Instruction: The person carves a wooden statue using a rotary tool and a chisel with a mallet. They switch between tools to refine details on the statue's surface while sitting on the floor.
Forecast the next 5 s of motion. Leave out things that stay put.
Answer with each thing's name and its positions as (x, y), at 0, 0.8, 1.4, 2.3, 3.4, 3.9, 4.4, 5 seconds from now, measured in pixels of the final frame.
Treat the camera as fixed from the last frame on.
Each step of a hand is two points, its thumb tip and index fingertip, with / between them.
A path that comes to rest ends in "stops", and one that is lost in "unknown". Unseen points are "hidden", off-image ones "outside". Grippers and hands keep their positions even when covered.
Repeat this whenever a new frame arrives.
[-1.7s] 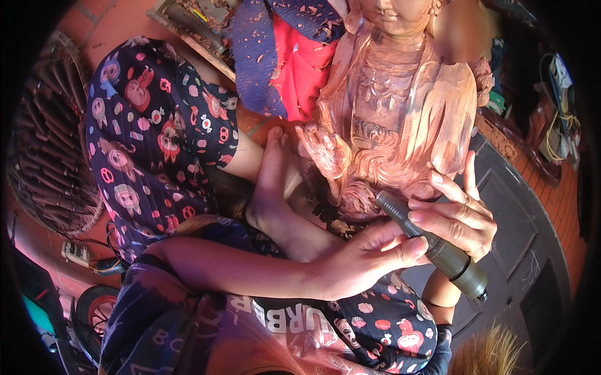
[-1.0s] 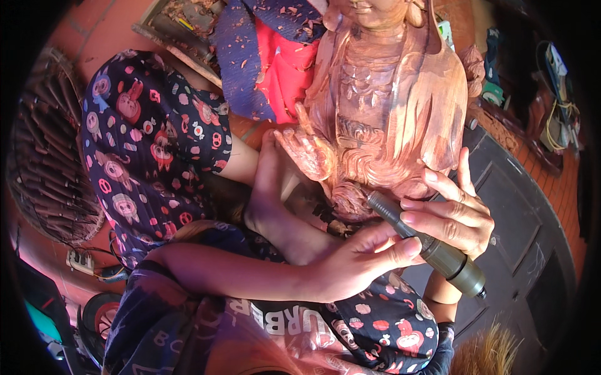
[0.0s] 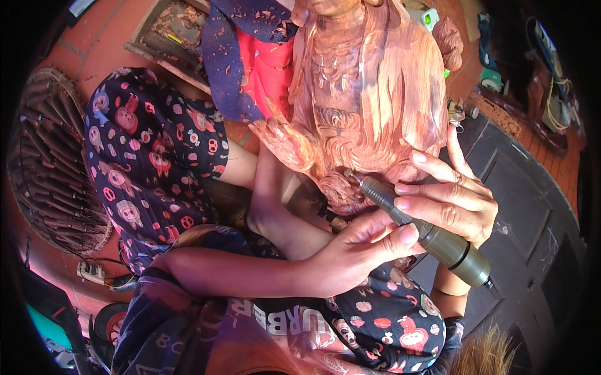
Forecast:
dark green rotary tool: (428, 234) (428, 239) (430, 240) (433, 235) (455, 239) (424, 239) (432, 233) (431, 227)
left hand: (409, 229)/(431, 213) (402, 233)/(428, 218) (404, 235)/(431, 215) (410, 233)/(438, 216) (413, 264)/(434, 234) (389, 231)/(419, 213) (404, 218)/(434, 207) (410, 214)/(437, 208)
right hand: (408, 224)/(404, 199) (410, 241)/(405, 203) (411, 239)/(406, 204) (413, 227)/(409, 199) (437, 252)/(455, 217) (406, 226)/(401, 205) (411, 235)/(408, 190) (410, 231)/(406, 190)

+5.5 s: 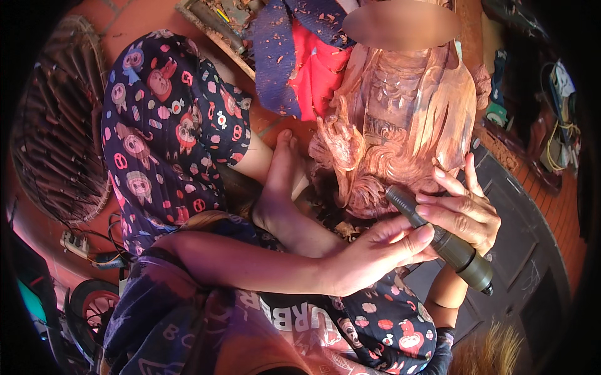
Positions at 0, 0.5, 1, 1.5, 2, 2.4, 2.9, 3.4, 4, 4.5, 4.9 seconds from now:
left hand: (423, 229)/(445, 224) (424, 233)/(444, 225) (419, 239)/(436, 234) (421, 237)/(438, 232) (425, 236)/(446, 229) (414, 240)/(438, 233) (410, 241)/(436, 235) (420, 238)/(443, 232) (429, 234)/(453, 230) (425, 235)/(442, 227) (423, 236)/(443, 228)
right hand: (430, 236)/(427, 204) (425, 231)/(423, 208) (430, 234)/(429, 207) (435, 236)/(430, 208) (428, 231)/(427, 211) (425, 232)/(421, 215) (425, 229)/(423, 212) (427, 233)/(425, 212) (430, 236)/(435, 206) (428, 236)/(430, 207) (426, 238)/(430, 207)

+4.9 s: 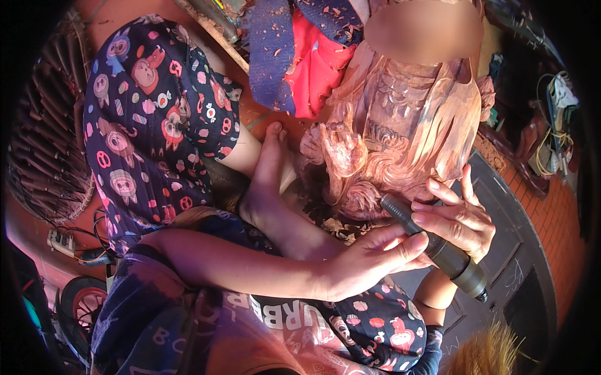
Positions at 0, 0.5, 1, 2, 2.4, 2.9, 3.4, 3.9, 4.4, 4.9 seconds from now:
dark green rotary tool: (436, 247) (438, 240) (439, 244) (403, 270) (419, 267) (420, 249) (422, 239) (489, 217) (488, 204) (442, 138)
left hand: (416, 240)/(436, 232) (411, 240)/(429, 233) (422, 239)/(437, 237) (396, 273)/(414, 256) (415, 277)/(422, 247) (425, 264)/(427, 230) (432, 253)/(436, 232) (480, 240)/(477, 216) (371, 245)/(354, 250) (310, 197)/(303, 201)
right hand: (420, 243)/(424, 212) (423, 238)/(428, 206) (426, 239)/(431, 210) (433, 147)/(435, 148) (416, 117)/(415, 100) (411, 111)/(413, 102) (416, 109)/(416, 103) (498, 237)/(487, 188) (505, 203)/(495, 191) (438, 123)/(435, 119)

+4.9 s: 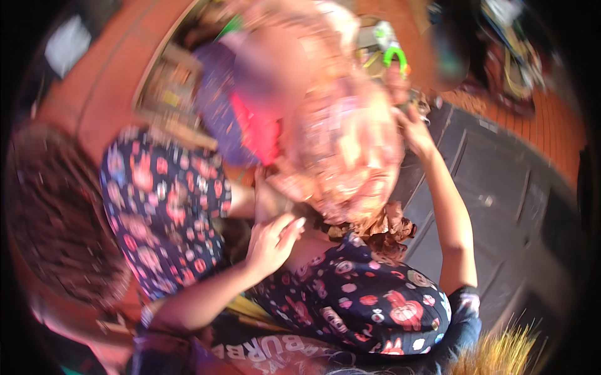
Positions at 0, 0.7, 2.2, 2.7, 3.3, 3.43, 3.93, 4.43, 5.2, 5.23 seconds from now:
dark green rotary tool: (406, 120) (321, 111) hidden hidden hidden hidden hidden hidden hidden hidden
wooden mallet stick: (381, 140) (381, 140) (430, 155) (475, 335) hidden hidden hidden (377, 294) stops
left hand: (300, 224)/(296, 228) (249, 215)/(246, 224) (255, 233)/(249, 233) (401, 353)/(421, 319) (319, 334)/(312, 313) (172, 273)/(165, 252) (68, 291)/(67, 285) (73, 289)/(74, 283) (46, 258)/(47, 251) (46, 259)/(46, 253)
right hand: (395, 109)/(393, 105) (311, 109)/(321, 98) (435, 150)/(444, 141) (517, 357)/(536, 334) (448, 302)/(472, 261) (330, 266)/(349, 229) (216, 268)/(214, 240) (220, 265)/(216, 238) (217, 272)/(210, 244) (217, 272)/(210, 244)

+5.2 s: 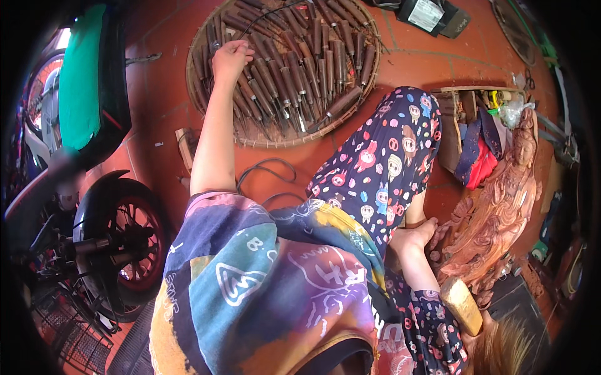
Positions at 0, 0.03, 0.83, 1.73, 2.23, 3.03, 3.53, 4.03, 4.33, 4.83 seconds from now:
wooden mallet stick: (464, 309) (465, 308) (458, 301) (450, 305) (447, 310) (440, 324) (437, 311) (435, 307) (431, 310) (439, 314)
carving chisel: hidden hidden hidden hidden hidden (455, 259) (463, 252) stops
left hand: (245, 44)/(246, 44) (243, 43)/(245, 44) (245, 85)/(247, 85) (285, 116)/(281, 117) (279, 142)/(279, 142) (428, 292)/(435, 281) (439, 280)/(439, 267) (438, 275)/(438, 264) stops
right hand: (376, 214)/(389, 195) (376, 214)/(388, 195) (372, 217)/(381, 196) (466, 334)/(484, 312) (457, 327)/(466, 307) (455, 330)/(462, 315) (448, 320)/(456, 300) (450, 311)/(456, 297) (449, 311)/(453, 298) (459, 312)/(458, 313)

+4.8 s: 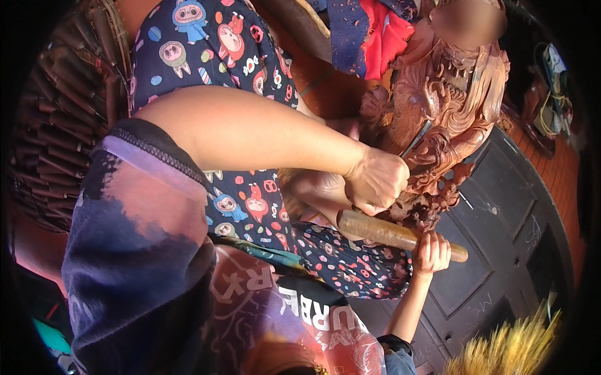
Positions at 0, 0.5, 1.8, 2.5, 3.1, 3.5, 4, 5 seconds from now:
left hand: (377, 206)/(374, 191) (374, 210)/(372, 195) (380, 213)/(376, 198) (383, 218)/(377, 200) (385, 217)/(379, 199) (385, 212)/(378, 196) (374, 213)/(371, 198) (379, 219)/(374, 203)

